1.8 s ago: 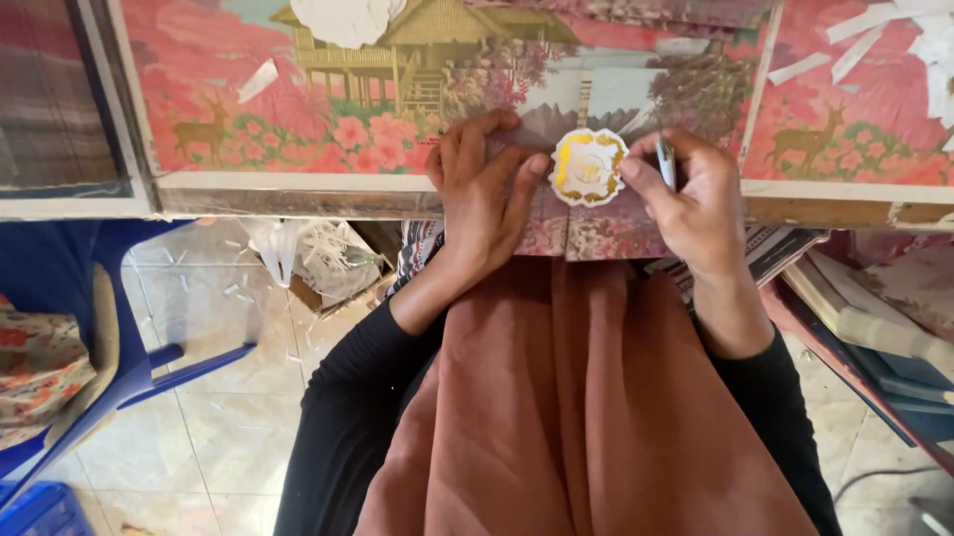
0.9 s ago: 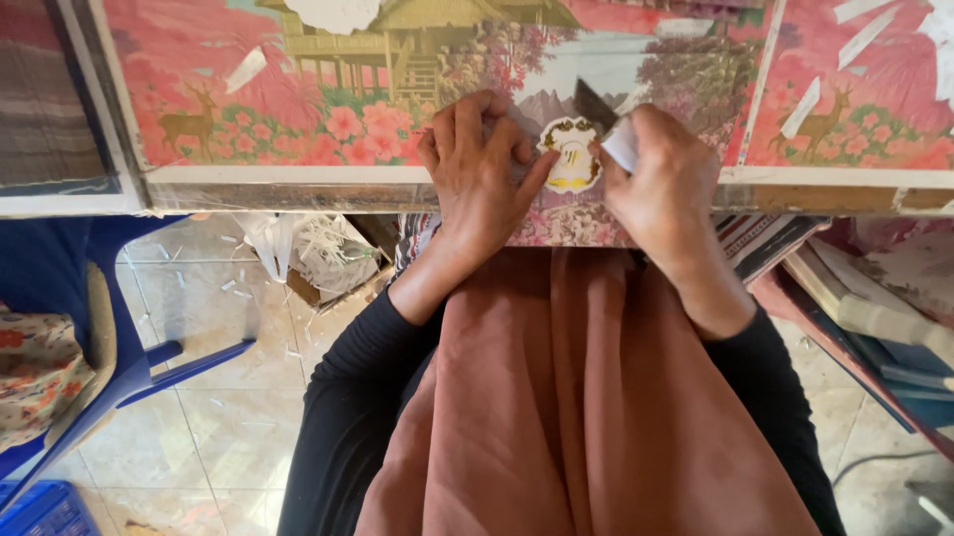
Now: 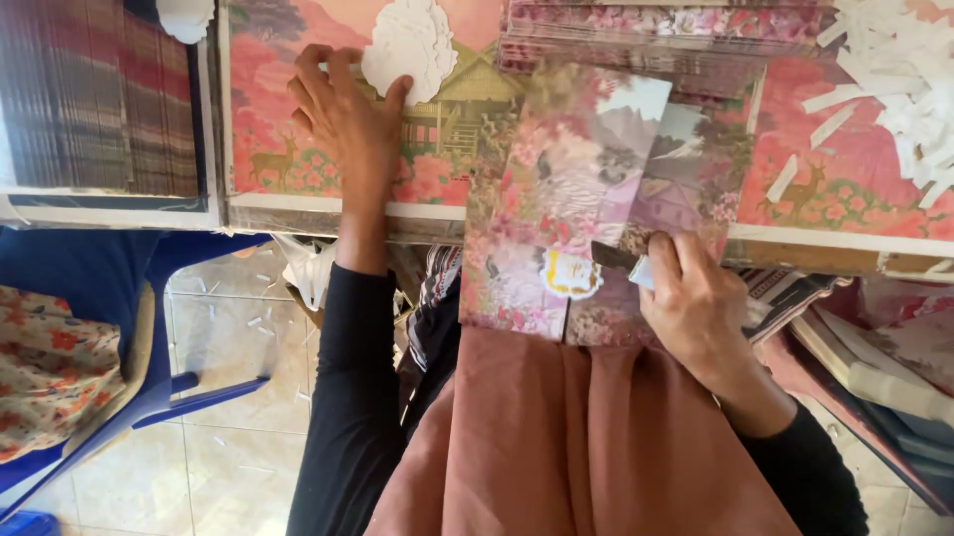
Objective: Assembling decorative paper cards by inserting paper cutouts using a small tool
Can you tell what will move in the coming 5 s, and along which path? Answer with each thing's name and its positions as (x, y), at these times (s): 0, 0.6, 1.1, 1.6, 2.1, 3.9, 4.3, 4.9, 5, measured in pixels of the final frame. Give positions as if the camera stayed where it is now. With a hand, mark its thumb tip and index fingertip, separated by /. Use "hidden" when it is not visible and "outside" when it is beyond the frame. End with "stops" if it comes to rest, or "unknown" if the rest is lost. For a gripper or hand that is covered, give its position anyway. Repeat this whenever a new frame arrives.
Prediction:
small knife with white handle: (634, 266) (648, 295) (649, 281) (651, 267) (655, 219) hidden hidden (636, 324) (667, 296)
white and gold scalloped label: (400, 63) (532, 138) (641, 215) (649, 211) (606, 230) (587, 231) (587, 231) hidden hidden
white and gold scalloped label: hidden hidden hidden hidden hidden (395, 49) (378, 48) (427, 63) (497, 92)
pink floral gatefold card: (614, 167) (588, 245) (588, 245) (588, 245) (588, 245) (588, 245) (588, 245) hidden hidden
left hand: (409, 84)/(355, 59) (513, 168)/(504, 152) (617, 232)/(606, 243) (627, 229)/(622, 193) (589, 219)/(566, 226) (400, 64)/(357, 37) (372, 58)/(336, 48) (438, 76)/(418, 71) (502, 106)/(486, 101)
right hand: (668, 251)/(658, 242) (620, 313)/(630, 255) (653, 251)/(654, 195) (644, 246)/(654, 219) (617, 229)/(641, 205) unknown

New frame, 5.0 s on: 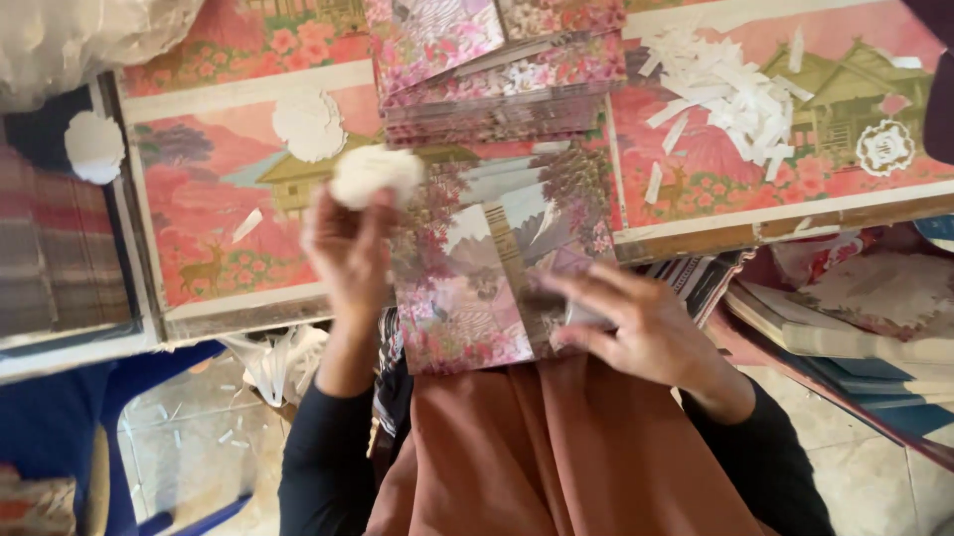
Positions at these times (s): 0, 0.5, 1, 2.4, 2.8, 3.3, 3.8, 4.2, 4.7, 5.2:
small knife with white handle: (574, 311) (538, 223) (591, 280) (562, 232) (555, 240) (540, 236) (544, 73) (562, 343) (549, 268) (544, 264)
white and gold scalloped label: (376, 176) (531, 195) (569, 226) (525, 259) (524, 263) (521, 262) (522, 265) hidden hidden hidden
white and gold scalloped label: hidden hidden hidden hidden hidden hidden hidden (304, 126) (403, 157) (527, 207)
pink floral gatefold card: hidden hidden hidden hidden hidden hidden (488, 72) (515, 250) (513, 276) (513, 276)
left hand: (384, 186)/(370, 185) (518, 231)/(527, 250) (541, 241)/(546, 253) (511, 252)/(490, 263) (513, 256)/(489, 268) (512, 259)/(484, 271) (509, 262)/(478, 257) (325, 129)/(268, 113) (394, 182)/(381, 175) (511, 234)/(514, 224)
right hand: (557, 347)/(544, 287) (542, 251)/(535, 186) (555, 265)/(600, 229) (543, 249)/(552, 235) (542, 253)/(558, 244) (536, 251)/(548, 240) (569, 33)/(559, 37) (582, 315)/(566, 306) (538, 292)/(541, 234) (539, 252)/(525, 202)

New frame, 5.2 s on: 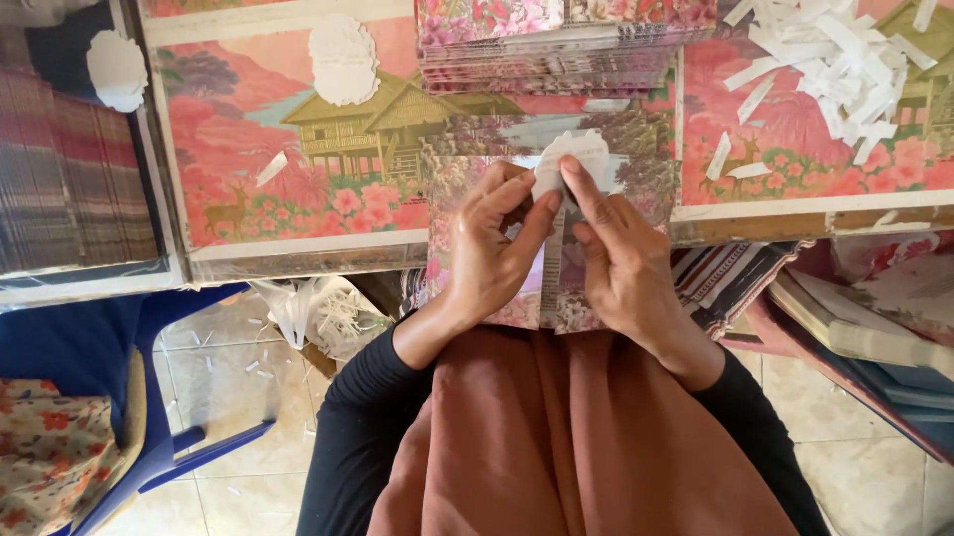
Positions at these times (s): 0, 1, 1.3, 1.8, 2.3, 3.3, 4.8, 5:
small knife with white handle: (583, 234) (572, 225) (579, 219) (589, 209) (568, 225) (627, 222) hidden (615, 227)
white and gold scalloped label: (572, 167) (573, 189) (584, 207) (576, 206) (573, 197) (566, 231) (544, 246) (544, 246)
left hand: (550, 196)/(555, 185) (546, 218)/(561, 233) (552, 222)/(569, 244) (550, 223)/(561, 240) (544, 221)/(554, 240) (530, 228)/(522, 234) (421, 136)/(398, 144) (367, 84)/(298, 41)
right hand: (579, 219)/(571, 161) (566, 253)/(567, 174) (660, 201)/(663, 132) (587, 235)/(578, 172) (575, 254)/(564, 186) (578, 235)/(599, 204) unknown

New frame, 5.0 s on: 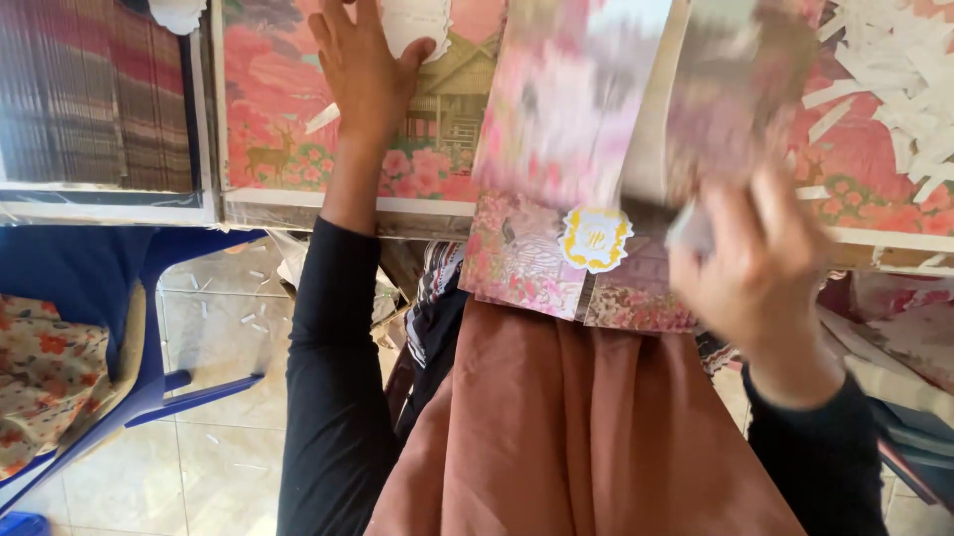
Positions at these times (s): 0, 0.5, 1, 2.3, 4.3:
small knife with white handle: (680, 226) (640, 250) (633, 210) (629, 217) (654, 339)
white and gold scalloped label: (414, 24) (525, 119) (636, 186) (585, 233) hidden
pink floral gatefold card: (648, 97) (588, 250) (588, 250) (588, 250) hidden
left hand: (429, 42)/outside (510, 124)/(501, 110) (606, 208)/(617, 168) (574, 224)/(547, 231) (412, 28)/(381, 22)
right hand: (725, 195)/(714, 205) (623, 285)/(648, 216) (645, 238)/(650, 175) (605, 221)/(637, 239) (639, 351)/(650, 299)

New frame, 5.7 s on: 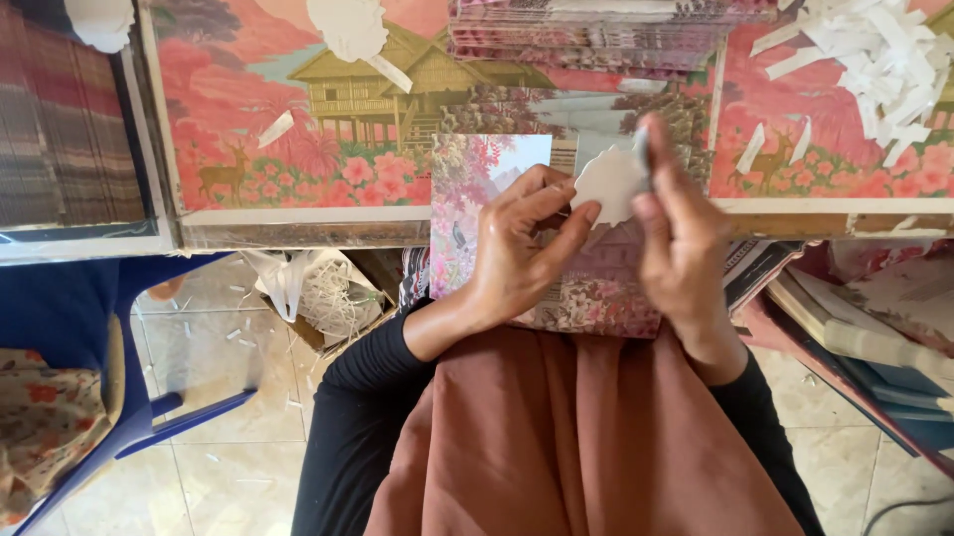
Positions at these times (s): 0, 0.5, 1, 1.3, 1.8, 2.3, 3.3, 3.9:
small knife with white handle: (644, 156) (654, 246) (598, 197) (591, 199) (579, 197) (705, 7) (581, 194) (562, 175)
white and gold scalloped label: (611, 185) (624, 193) (555, 217) (553, 222) (547, 222) (542, 232) hidden hidden
white and gold scalloped label: (347, 22) (347, 22) hidden hidden hidden (344, 22) (584, 165) (564, 148)
left hand: (593, 208)/(587, 210) (575, 216)/(563, 170) (517, 204)/(512, 224) (536, 216)/(515, 219) (538, 217)/(503, 225) (357, 28)/outside (550, 183)/(542, 203) (541, 170)/(517, 208)
right hand: (646, 194)/(663, 131) (629, 208)/(645, 201) (569, 215)/(594, 203) (562, 215)/(596, 218) (553, 217)/(588, 208) outside (571, 216)/(595, 157) (566, 203)/(563, 139)

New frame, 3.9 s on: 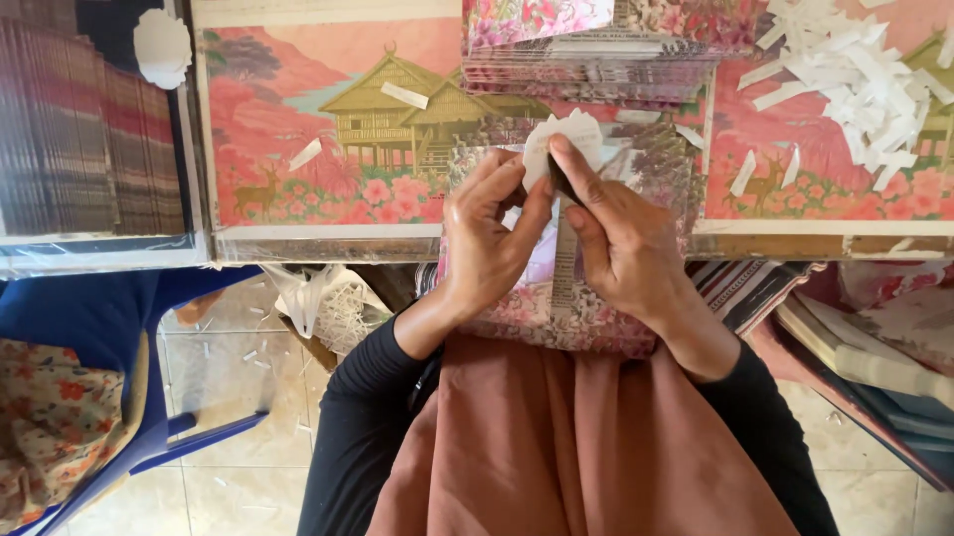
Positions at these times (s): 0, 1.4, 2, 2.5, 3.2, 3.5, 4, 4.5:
small knife with white handle: (565, 182) (560, 176) (568, 193) (574, 175) (660, 207) (657, 213) (635, 285) (632, 283)
white and gold scalloped label: (563, 152) (555, 157) (542, 148) (541, 162) (586, 160) (582, 190) (590, 210) (599, 208)
white tape backing strip: hidden hidden hidden hidden (633, 146) (613, 174) (542, 315) (542, 315)
left hand: (545, 177)/(523, 211) (548, 193)/(557, 177) (527, 180)/(540, 194) (533, 190)/(533, 219) (555, 202)/(525, 117) (558, 190)/(552, 179) (577, 225)/(573, 175) (567, 230)/(550, 163)
right hand: (569, 208)/(565, 149) (569, 203)/(554, 131) (546, 231)/(582, 135) (592, 196)/(585, 133) (604, 187)/(621, 178) (603, 185)/(630, 183) (626, 222)/(622, 219) (625, 221)/(623, 218)

